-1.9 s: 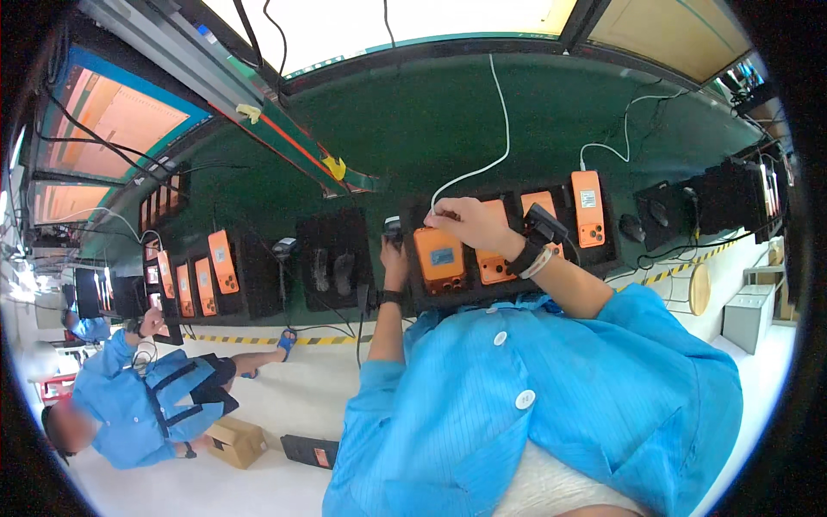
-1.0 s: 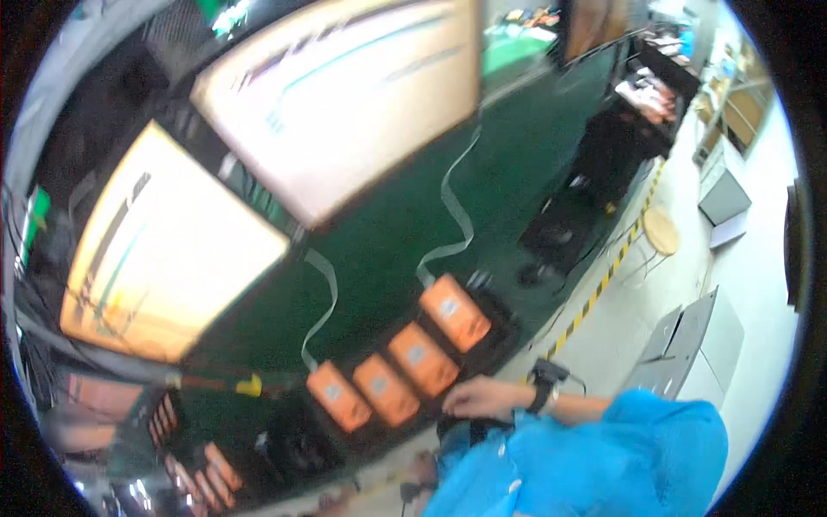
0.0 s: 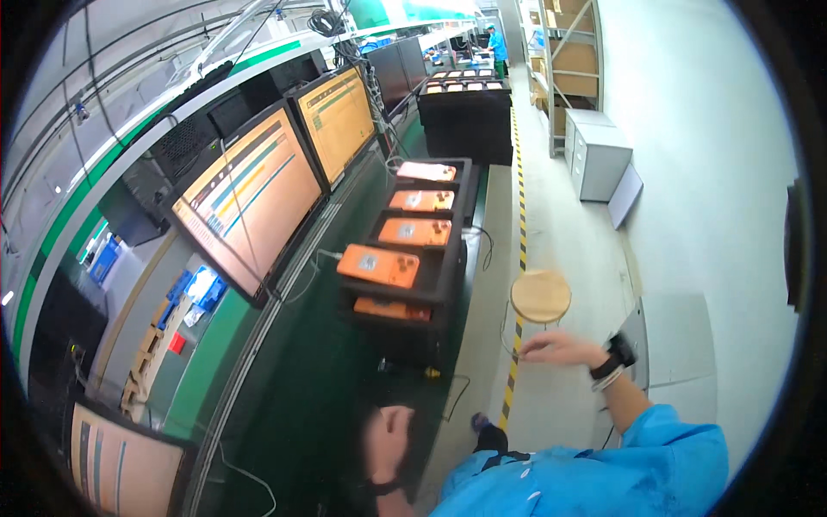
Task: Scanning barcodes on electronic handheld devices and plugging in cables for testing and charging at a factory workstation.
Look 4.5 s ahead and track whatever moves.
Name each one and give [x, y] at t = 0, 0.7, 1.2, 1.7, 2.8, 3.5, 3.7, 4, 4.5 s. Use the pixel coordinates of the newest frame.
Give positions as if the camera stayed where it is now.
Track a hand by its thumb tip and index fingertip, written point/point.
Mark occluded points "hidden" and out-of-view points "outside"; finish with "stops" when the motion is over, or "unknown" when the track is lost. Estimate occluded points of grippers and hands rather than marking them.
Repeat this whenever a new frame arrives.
orange smartphone: [426, 172] [426, 172] [431, 197] [434, 169] [430, 163] stops
white charging cable: [392, 164] [392, 164] [390, 172] [395, 154] [400, 164] [406, 159] [442, 133] [455, 120] [441, 136]
black barcode scanner: hidden hidden hidden hidden hidden hidden [445, 179] [460, 140] [435, 173]
left hand: [403, 414]/[405, 413] [260, 277]/[267, 284] [386, 221]/[376, 219] [414, 213]/[385, 200] [421, 212]/[387, 202] [423, 212]/[388, 201] [421, 211]/[387, 200] [421, 209]/[387, 200] [415, 207]/[384, 197]
right hand: [531, 354]/[524, 349] [418, 159]/[418, 160] [396, 179]/[402, 183] [397, 162]/[402, 168] [446, 237]/[445, 236] [451, 226]/[450, 224] [453, 188]/[450, 185] [461, 141]/[455, 138] [439, 178]/[434, 171]

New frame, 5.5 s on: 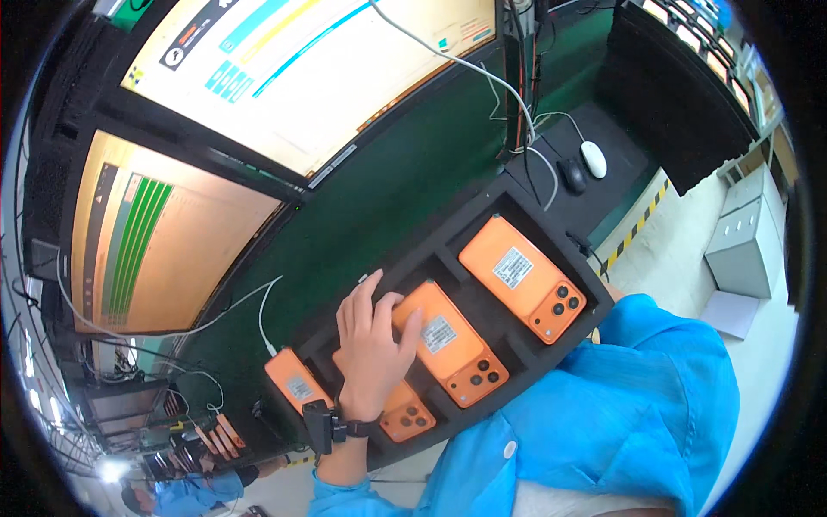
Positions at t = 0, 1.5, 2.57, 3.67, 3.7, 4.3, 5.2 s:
orange smartphone: [298, 385] [298, 385] [314, 396] [339, 412] stops
orange smartphone: [450, 343] [456, 362] [428, 327] stops
white charging cable: [226, 311] [226, 311] [226, 311] [271, 329] [271, 327] [270, 324] [261, 322]
white charging cable: [523, 110] [462, 209] [400, 194] stops
black barcode scanner: hidden hidden hidden hidden hidden [273, 458] [299, 422]
left hand: [414, 314]/[397, 302] [443, 369]/[435, 346] [316, 365]/[262, 351] [361, 386]/[363, 381] [363, 385]/[365, 380] [274, 472]/[291, 452] [295, 433]/[321, 426]
right hand: [511, 214]/[516, 225] [412, 353]/[427, 333] [306, 362]/[311, 333] [386, 358]/[376, 332] [388, 358]/[376, 332] [390, 358]/[376, 335] [374, 357]/[351, 327]

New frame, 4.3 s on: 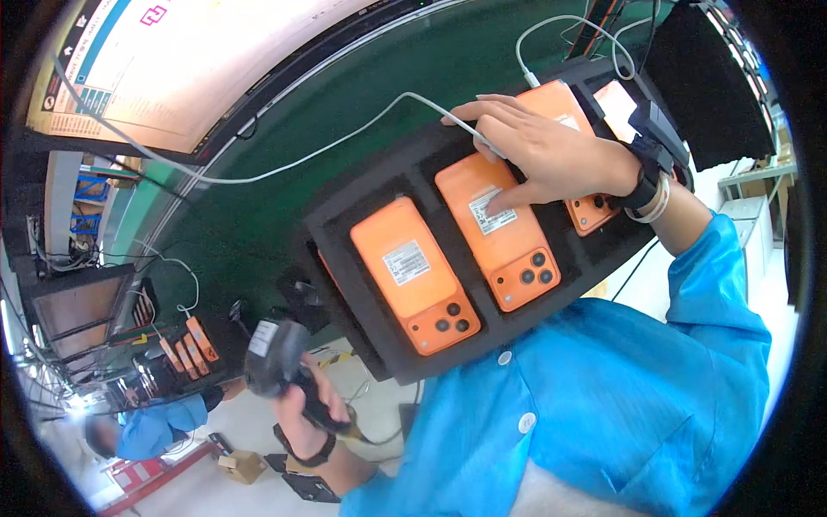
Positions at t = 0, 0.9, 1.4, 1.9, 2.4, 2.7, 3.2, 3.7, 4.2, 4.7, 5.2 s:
orange smartphone: [498, 230] [498, 230] [497, 234] [495, 250] [500, 249] [505, 253] [505, 247] [472, 196] [466, 192] stops
white charging cable: [323, 150] [307, 145] [316, 163] [373, 76] [356, 114] [362, 86] [347, 84] [311, 111] stops
black barcode scanner: [287, 364] [357, 267] [310, 301] hidden hidden hidden hidden hidden hidden hidden hidden
stack of black foam trays: [501, 235] [501, 235] [501, 235] [501, 235] [501, 235] [501, 235] [501, 235] [501, 235] [501, 235] [505, 196] [513, 191]
left hand: [291, 387]/[310, 355] [371, 297]/[405, 289] [351, 280]/[354, 270] [383, 246]/[386, 236] [379, 241]/[383, 231] [336, 252]/[340, 241] [298, 260]/[298, 232] [312, 261]/[302, 231] [310, 286]/[333, 261] [299, 300]/[337, 260] [306, 299]/[339, 259]
right hand: [497, 202]/[504, 158] [475, 199]/[467, 147] [470, 192]/[469, 161] [469, 167]/[454, 180] [459, 156]/[456, 175] [469, 157]/[481, 182] [468, 179]/[465, 186] [451, 150]/[429, 94] [674, 123]/[661, 120] [652, 112]/[629, 106] [655, 100]/[628, 105]

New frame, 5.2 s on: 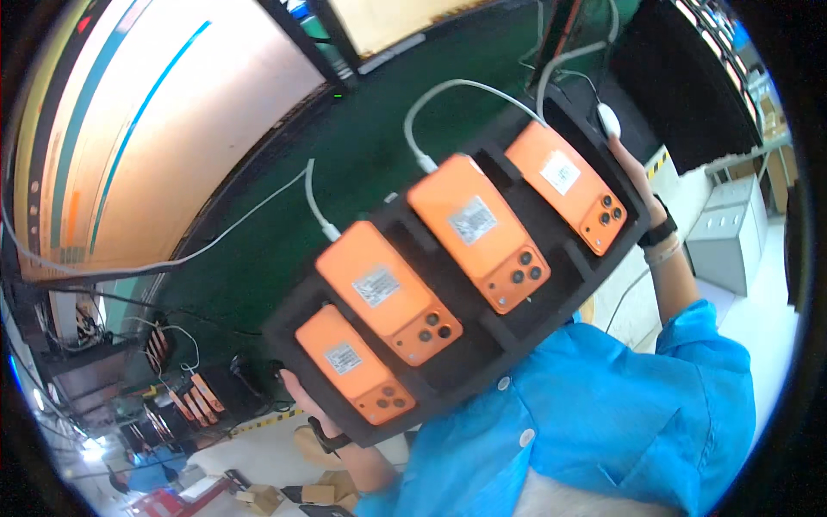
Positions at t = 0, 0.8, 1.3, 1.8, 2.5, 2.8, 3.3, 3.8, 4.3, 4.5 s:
orange smartphone: [208, 396] [208, 396] [208, 396] [208, 396] [208, 396] [223, 380] [211, 409] stops
white charging cable: hidden hidden hidden [195, 349] [195, 349] [195, 349] [193, 361] [259, 316] [205, 380] [189, 382]
black barcode scanner: [238, 382] [238, 382] [238, 382] [238, 382] [238, 382] [238, 382] [238, 382] [262, 359] [219, 409] [208, 416]
stack of black foam trays: [446, 271] [417, 262] [403, 283] stops
left hand: [279, 375]/[303, 338] [272, 334]/[292, 311] [343, 389]/[344, 370] [373, 443]/[379, 435] [298, 470]/[302, 465] [238, 451]/[241, 447] [207, 398]/[191, 386] [212, 394]/[195, 375] stops
right hand: [610, 132]/[579, 143] [575, 174]/[536, 179] [569, 269]/[555, 259] [409, 426]/[411, 418] [217, 391]/[213, 381] [204, 356]/[211, 347] [201, 387]/[204, 382] [270, 369]/[281, 364] [228, 422]/[230, 416] [220, 428]/[220, 422]

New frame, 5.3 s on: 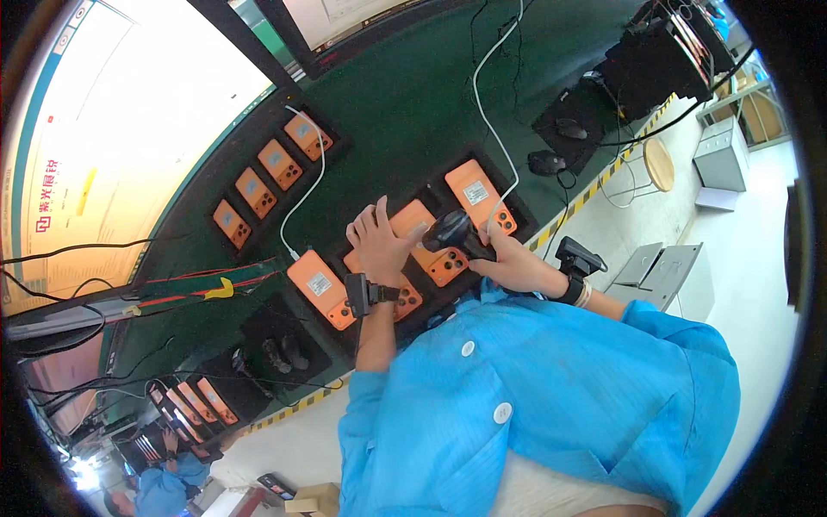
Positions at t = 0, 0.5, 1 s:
white charging cable: [481, 110] [474, 88] [518, 78]
black barcode scanner: [457, 237] [488, 169] [500, 145]
left hand: [415, 226]/[382, 199] [416, 226]/[370, 202] [431, 255]/[412, 246]
right hand: [473, 266]/[483, 243] [497, 204]/[512, 186] [500, 159]/[511, 150]

